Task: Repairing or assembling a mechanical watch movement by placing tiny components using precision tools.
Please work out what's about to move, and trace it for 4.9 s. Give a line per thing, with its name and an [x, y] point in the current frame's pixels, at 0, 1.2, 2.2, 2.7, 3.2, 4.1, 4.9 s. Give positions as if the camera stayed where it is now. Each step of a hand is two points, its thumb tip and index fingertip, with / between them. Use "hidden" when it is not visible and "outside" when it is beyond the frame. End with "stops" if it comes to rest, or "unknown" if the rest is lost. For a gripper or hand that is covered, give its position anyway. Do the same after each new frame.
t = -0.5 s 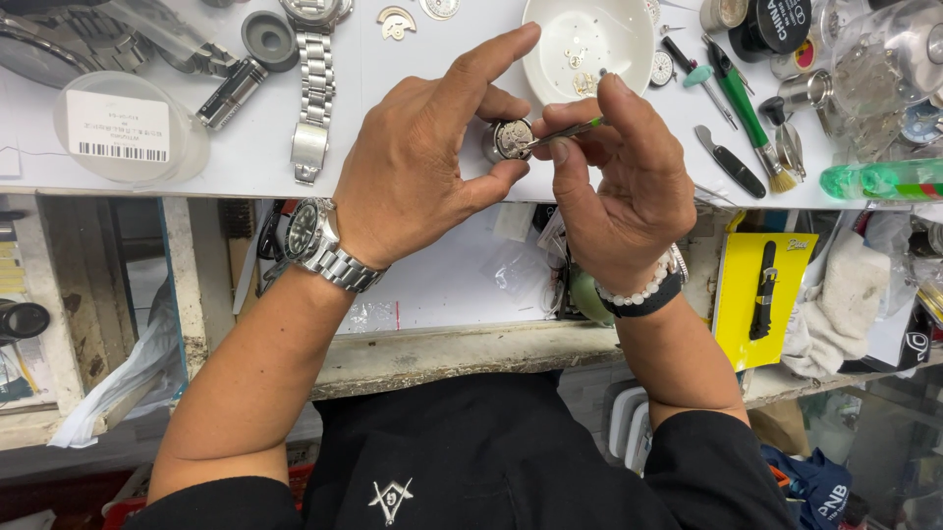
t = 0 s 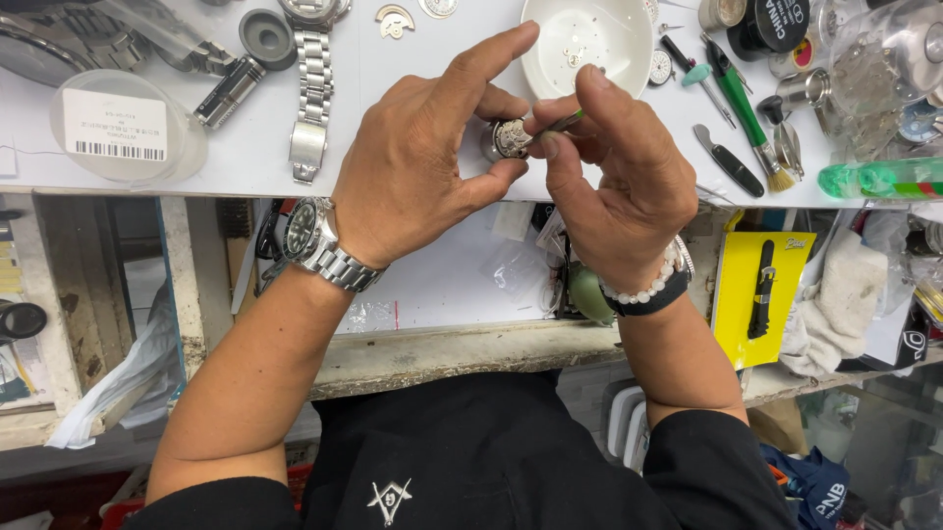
right hand: [549, 135]/[593, 79] [557, 132]/[594, 95] [558, 131]/[599, 90] [569, 139]/[621, 91] [567, 136]/[618, 89] [536, 136]/[580, 92] [570, 132]/[606, 88]

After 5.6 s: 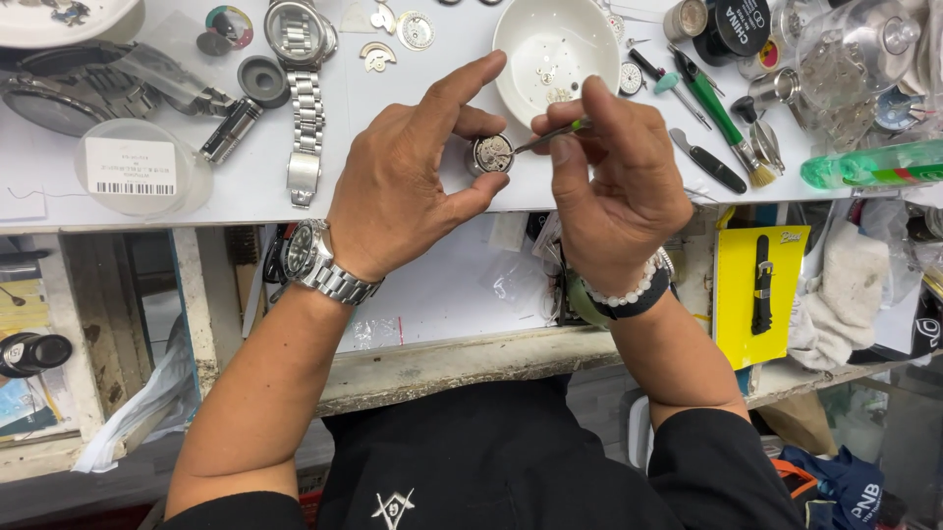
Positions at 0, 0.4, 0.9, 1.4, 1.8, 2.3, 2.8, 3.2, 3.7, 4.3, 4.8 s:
small precision screwdriver with green band: [553, 135] [625, 111] [680, 121] [664, 122] stops
steel tweezers: hidden [645, 177] [645, 177] [653, 186] [738, 241] [607, 243] [603, 237] [601, 239] [578, 246] [588, 247] [609, 247]
left hand: [502, 182]/[492, 61] [501, 179]/[493, 61] [502, 178]/[491, 61] [497, 180]/[501, 60] [487, 165]/[505, 58] [488, 166]/[501, 48] [487, 168]/[500, 50] stops
right hand: [562, 133]/[598, 93] [661, 118]/[688, 107] [714, 122]/[736, 116] [659, 194]/[658, 177] [718, 253]/[738, 243] [561, 229]/[566, 204] [552, 219]/[558, 199] [550, 220]/[555, 200] [545, 227]/[552, 213] [549, 227]/[557, 207] [567, 222]/[575, 202]

